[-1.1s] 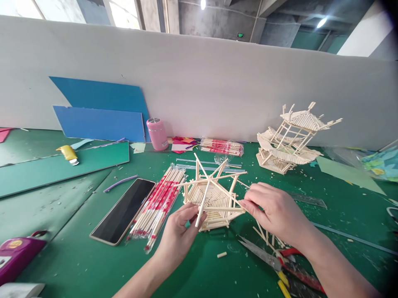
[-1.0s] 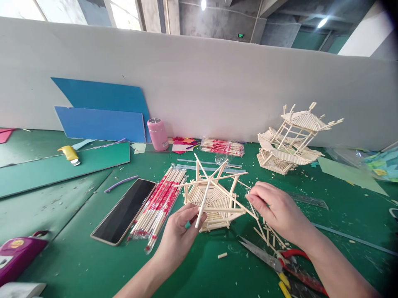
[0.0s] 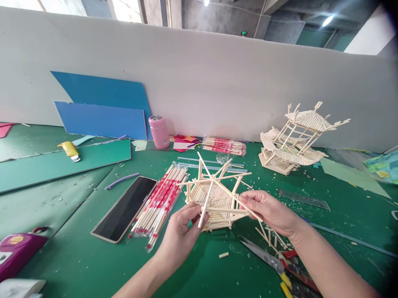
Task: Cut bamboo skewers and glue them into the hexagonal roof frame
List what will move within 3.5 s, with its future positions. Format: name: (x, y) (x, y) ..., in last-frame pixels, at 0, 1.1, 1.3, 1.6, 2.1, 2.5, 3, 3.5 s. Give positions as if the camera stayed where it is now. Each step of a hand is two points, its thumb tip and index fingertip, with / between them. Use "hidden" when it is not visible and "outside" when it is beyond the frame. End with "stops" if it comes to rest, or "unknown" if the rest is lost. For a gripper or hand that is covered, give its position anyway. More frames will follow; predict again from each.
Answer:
hexagonal bamboo roof frame: (216, 199) (216, 200) (216, 199) (216, 199) (216, 199) (215, 200) (211, 193) (208, 196)
left hand: (210, 215)/(211, 226) (206, 217)/(209, 205) (205, 214)/(209, 206) (206, 213)/(210, 208) (204, 221)/(205, 206) (208, 218)/(211, 221) (223, 212)/(226, 224) (221, 232)/(227, 225)
right hand: (239, 198)/(245, 213) (249, 221)/(243, 210) (249, 215)/(245, 216) (261, 203)/(263, 208) (332, 167)/(333, 170) (252, 221)/(247, 206) (237, 194)/(235, 195) (246, 192)/(244, 183)

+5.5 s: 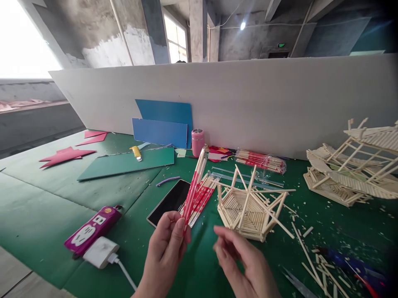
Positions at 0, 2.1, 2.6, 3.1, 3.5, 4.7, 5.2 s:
wrapped pair of bamboo sticks: (192, 192) (213, 193) stops
clear and red plastic wrapper: (197, 192) hidden (250, 252) (237, 263) stops
bamboo stick: hidden hidden hidden (301, 283) (289, 280) (204, 232) (219, 242)
bamboo stick: hidden hidden hidden (300, 291) outside (227, 262) (227, 262)

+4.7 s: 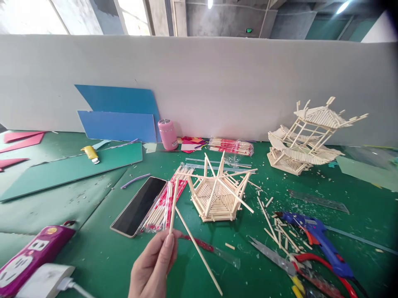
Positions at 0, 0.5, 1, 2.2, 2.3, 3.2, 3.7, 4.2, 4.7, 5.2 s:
bamboo stick: (171, 230) (187, 237) (203, 244) (193, 219) (195, 216) (196, 209) (199, 207) (199, 205) (204, 205) (204, 204)

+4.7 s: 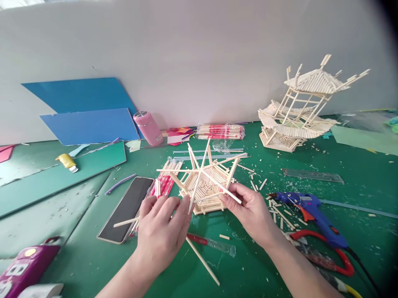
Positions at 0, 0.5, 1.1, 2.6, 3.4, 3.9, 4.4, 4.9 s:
bamboo stick: (187, 204) (187, 203) (185, 202) (184, 203) (172, 237) (195, 244) (220, 252) (218, 244)
blue hot glue gun: (310, 205) (310, 205) (310, 205) (310, 205) (310, 205) (308, 204) (308, 195) (312, 187)
left hand: (187, 208)/(190, 202) (187, 206)/(190, 200) (185, 208)/(189, 202) (184, 208)/(190, 201) (180, 240)/(191, 233) unknown
right hand: (221, 197)/(221, 197) (221, 197)/(219, 195) (221, 199)/(218, 196) (220, 199)/(217, 195) (298, 205)/(300, 193) (317, 223)/(320, 214) (318, 211)/(318, 204) (329, 264)/(316, 246)

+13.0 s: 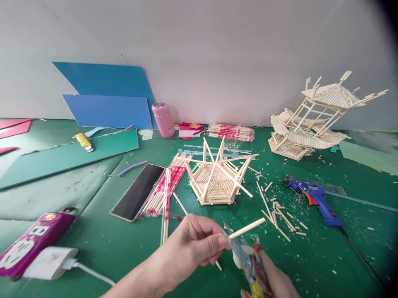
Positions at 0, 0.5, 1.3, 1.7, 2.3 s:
bamboo stick: (223, 241) (222, 240) (210, 247) (206, 245) (203, 241)
left hand: (232, 237)/(232, 255) (231, 237)/(229, 250) (229, 242)/(232, 255) (221, 242)/(226, 252) (215, 246)/(222, 246)

